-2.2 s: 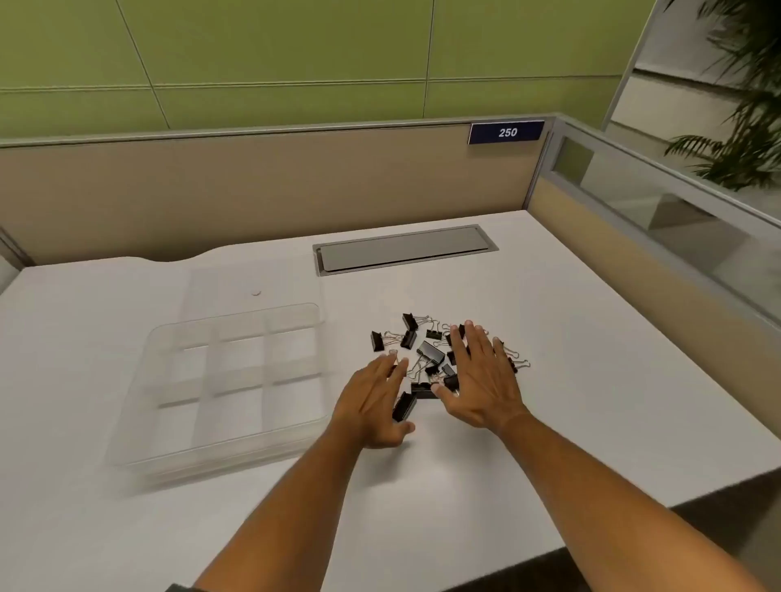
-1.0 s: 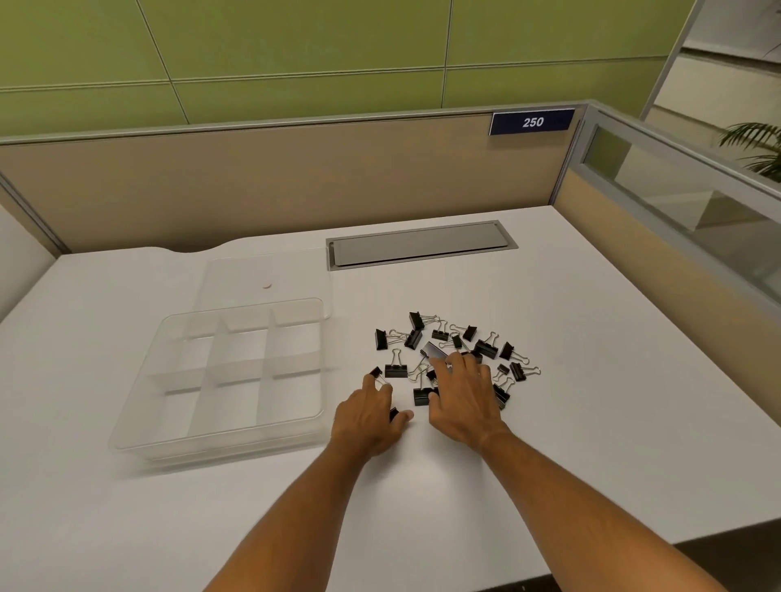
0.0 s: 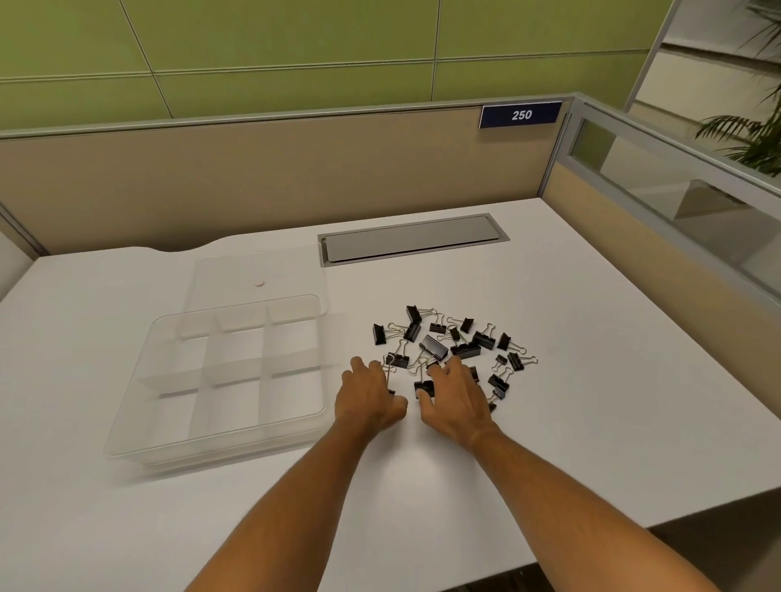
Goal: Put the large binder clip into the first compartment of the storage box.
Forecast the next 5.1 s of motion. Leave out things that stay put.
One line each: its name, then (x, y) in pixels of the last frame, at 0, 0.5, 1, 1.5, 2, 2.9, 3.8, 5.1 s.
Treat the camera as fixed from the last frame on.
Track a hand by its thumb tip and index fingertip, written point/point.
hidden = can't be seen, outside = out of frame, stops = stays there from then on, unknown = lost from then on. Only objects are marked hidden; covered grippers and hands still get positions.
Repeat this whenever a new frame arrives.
large black binder clip: (390, 392) (384, 383) (374, 365) (317, 359) (212, 355) (178, 365) stops
large black binder clip: (423, 388) (420, 393) (421, 368) (373, 345) (289, 339) (213, 339) (194, 359) (194, 359)
left hand: (393, 396)/(377, 378) (386, 386)/(373, 375) (373, 367)/(357, 353) (319, 361)/(303, 354) (206, 356)/(194, 346) (176, 356)/(151, 317) (163, 357)/(133, 307) (398, 376)/(376, 319)
right hand: (420, 391)/(432, 373) (415, 397)/(427, 382) (411, 370)/(417, 365) (362, 349)/(366, 331) (276, 349)/(288, 325) (191, 348)/(204, 327) (176, 358)/(202, 314) (415, 377)/(442, 336)

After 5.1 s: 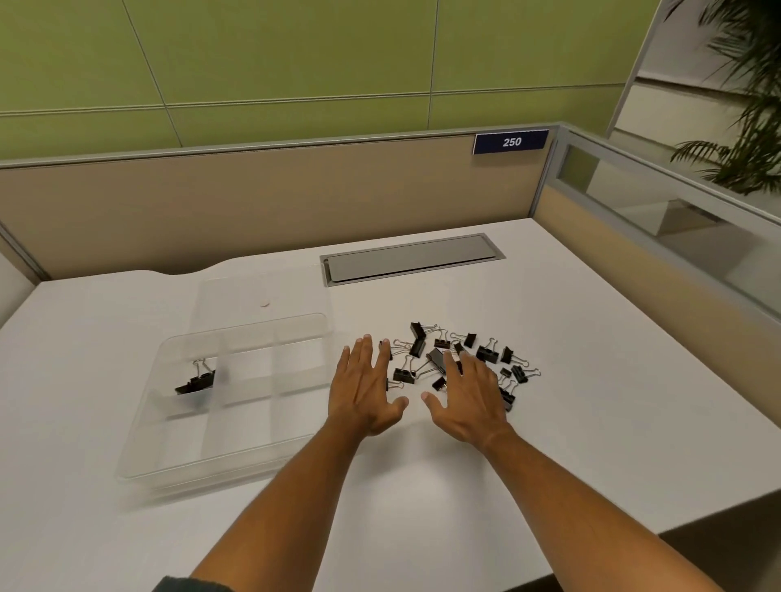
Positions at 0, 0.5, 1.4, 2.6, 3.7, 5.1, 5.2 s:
large black binder clip: (436, 359) (436, 359) hidden (244, 350) (192, 364) stops
large black binder clip: (466, 390) (466, 390) (480, 374) (314, 352) (211, 351) (209, 360) (209, 360)
left hand: (408, 390)/(385, 335) (440, 392)/(421, 341) (451, 366)/(441, 356) (239, 351)/(234, 340) (173, 377)/(150, 336) (275, 370)/(252, 317) (295, 369)/(273, 316)
right hand: (425, 391)/(449, 350) (454, 392)/(471, 377) (476, 373)/(481, 368) (302, 355)/(311, 342) (190, 356)/(201, 336) (292, 374)/(316, 325) (314, 374)/(338, 326)

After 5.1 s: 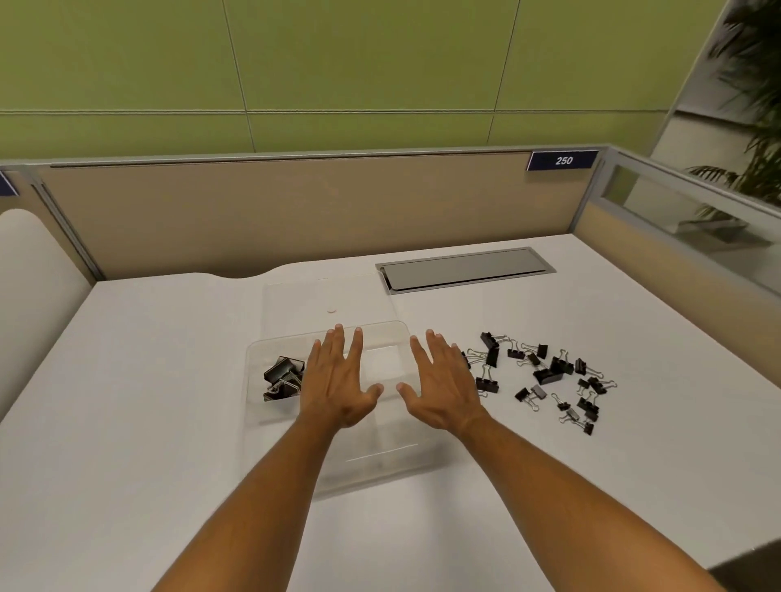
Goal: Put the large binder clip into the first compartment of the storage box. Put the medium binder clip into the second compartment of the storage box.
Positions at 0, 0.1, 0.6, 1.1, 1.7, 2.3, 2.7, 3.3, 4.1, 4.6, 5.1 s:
large black binder clip: (548, 375) (548, 375) (548, 375) (548, 375) (543, 379) (534, 358) (479, 354) (357, 358) (294, 386) stops
left hand: (383, 376)/(357, 323) (403, 376)/(377, 323) (488, 382)/(463, 330) (501, 388)/(474, 340) (492, 379)/(464, 330) (477, 372)/(450, 319) (427, 373)/(396, 322) (315, 390)/(271, 340) (279, 403)/(240, 350) (363, 393)/(333, 337) (450, 387)/(418, 331)
right hand: (399, 381)/(417, 332) (420, 381)/(438, 334) (503, 388)/(522, 348) (545, 386)/(548, 369) (547, 381)/(551, 366) (530, 362)/(542, 344) (472, 360)/(483, 342) (344, 368)/(355, 349) (290, 388)/(314, 342) (374, 379)/(400, 337) (458, 379)/(481, 340)

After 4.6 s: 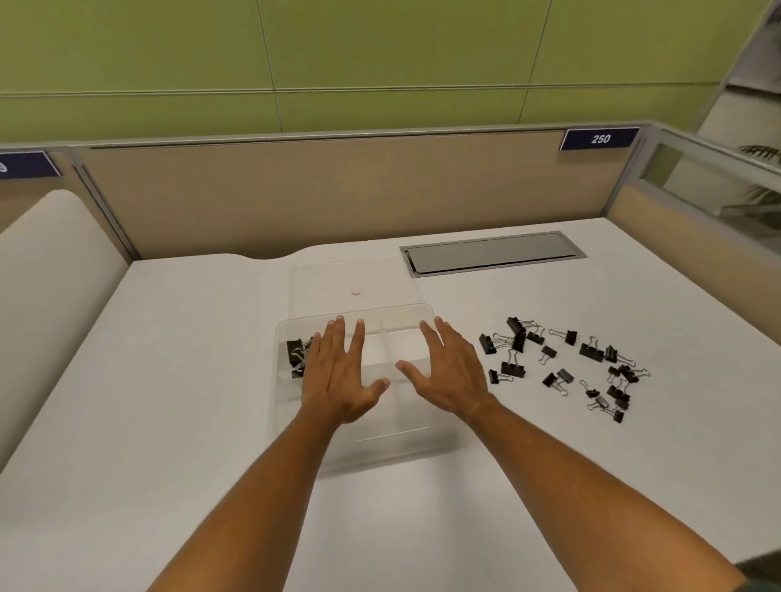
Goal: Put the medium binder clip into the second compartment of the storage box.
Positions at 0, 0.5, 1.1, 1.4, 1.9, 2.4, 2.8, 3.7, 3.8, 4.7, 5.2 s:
medium black binder clip: (487, 344) (487, 344) (487, 344) (487, 344) (487, 344) (492, 350) (455, 338) (365, 353) (365, 354) (356, 360) (356, 360)
medium black binder clip: (519, 342) (519, 342) (519, 342) (519, 342) (527, 351) (537, 340) (494, 328) (422, 336) (418, 335) (376, 348) (376, 348)
left hand: (389, 372)/(359, 317) (475, 369)/(444, 313) (502, 363)/(482, 318) (495, 349)/(479, 316) (501, 349)/(490, 323) (493, 350)/(488, 341) (463, 338)/(455, 324) (368, 350)/(360, 340) (373, 346)/(358, 334) (357, 356)/(329, 310) (419, 361)/(393, 310)
right hand: (400, 359)/(426, 318) (484, 362)/(507, 323) (533, 361)/(540, 333) (529, 352)/(523, 330) (530, 349)/(530, 341) (535, 341)/(540, 320) (496, 331)/(496, 315) (419, 339)/(421, 330) (414, 337)/(417, 327) (377, 350)/(380, 320) (434, 362)/(453, 322)

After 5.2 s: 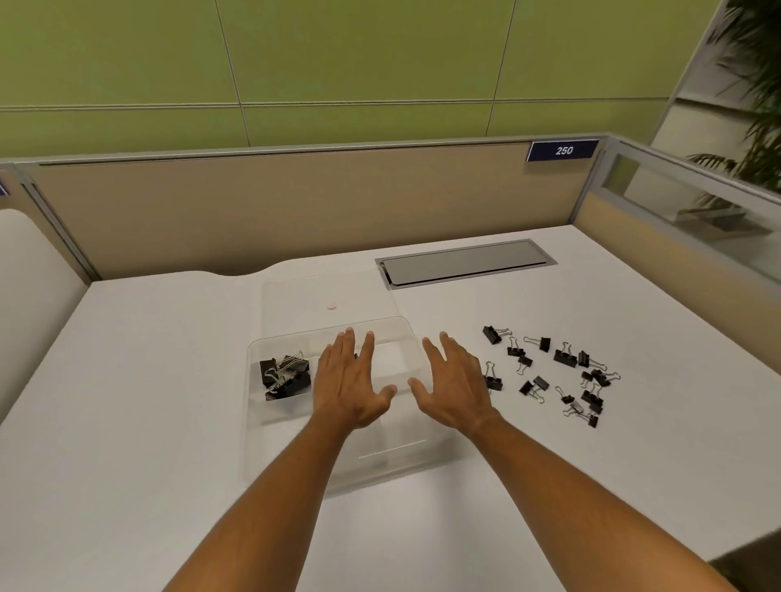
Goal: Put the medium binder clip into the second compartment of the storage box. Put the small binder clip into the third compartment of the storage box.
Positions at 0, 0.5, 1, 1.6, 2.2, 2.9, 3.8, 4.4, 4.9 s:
medium black binder clip: (493, 382) (493, 382) (493, 382) (490, 372) (475, 356) (424, 346) (340, 369) stops
medium black binder clip: (492, 334) (492, 334) (492, 334) (492, 334) (487, 332) (449, 331) (369, 351) hidden hidden
left hand: (396, 378)/(369, 326) (473, 377)/(447, 324) (509, 378)/(484, 357) (493, 367)/(480, 371) (481, 352)/(467, 360) (432, 341)/(416, 347) (350, 372)/(322, 341) (325, 388)/(290, 343) (393, 387)/(361, 329)
right hand: (412, 378)/(430, 336) (486, 376)/(503, 338) (527, 373)/(536, 336) (505, 345)/(502, 320) (497, 348)/(483, 337) (449, 334)/(448, 322) (370, 363)/(363, 334) (348, 384)/(330, 328) (398, 389)/(410, 338)

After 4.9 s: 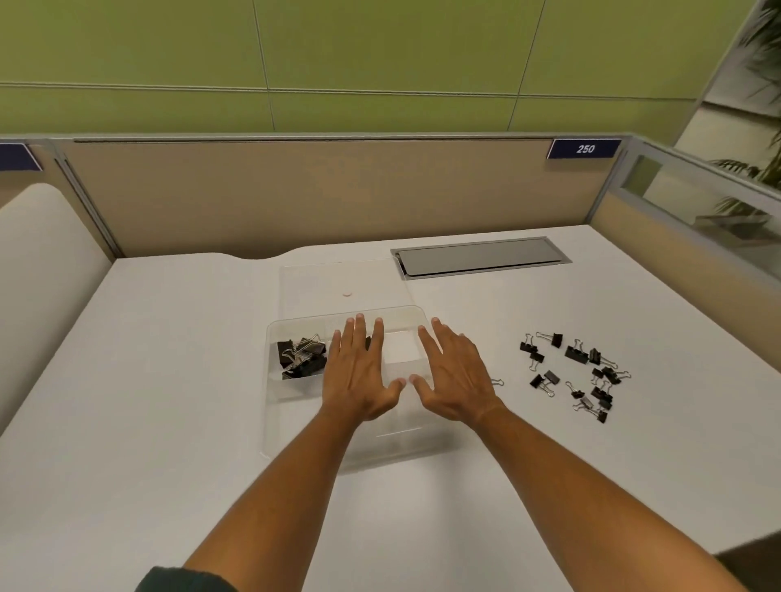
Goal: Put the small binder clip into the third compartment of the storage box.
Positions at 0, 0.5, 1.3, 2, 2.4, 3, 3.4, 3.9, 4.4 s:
medium black binder clip: (576, 355) (576, 355) (576, 355) (569, 355) (564, 355) (486, 337) (428, 337) (365, 344) (366, 345)
left hand: (409, 372)/(380, 314) (497, 377)/(474, 319) (544, 382)/(515, 331) (535, 378)/(506, 328) (525, 370)/(498, 319) (450, 363)/(422, 308) (390, 364)/(358, 311) (342, 374)/(309, 323) (369, 372)/(338, 319)
right hand: (413, 374)/(426, 325) (516, 384)/(538, 340) (566, 374)/(580, 347) (573, 364)/(571, 363) (561, 353)/(567, 337) (476, 340)/(481, 323) (415, 342)/(423, 326) (355, 350)/(362, 330) (383, 350)/(399, 318)

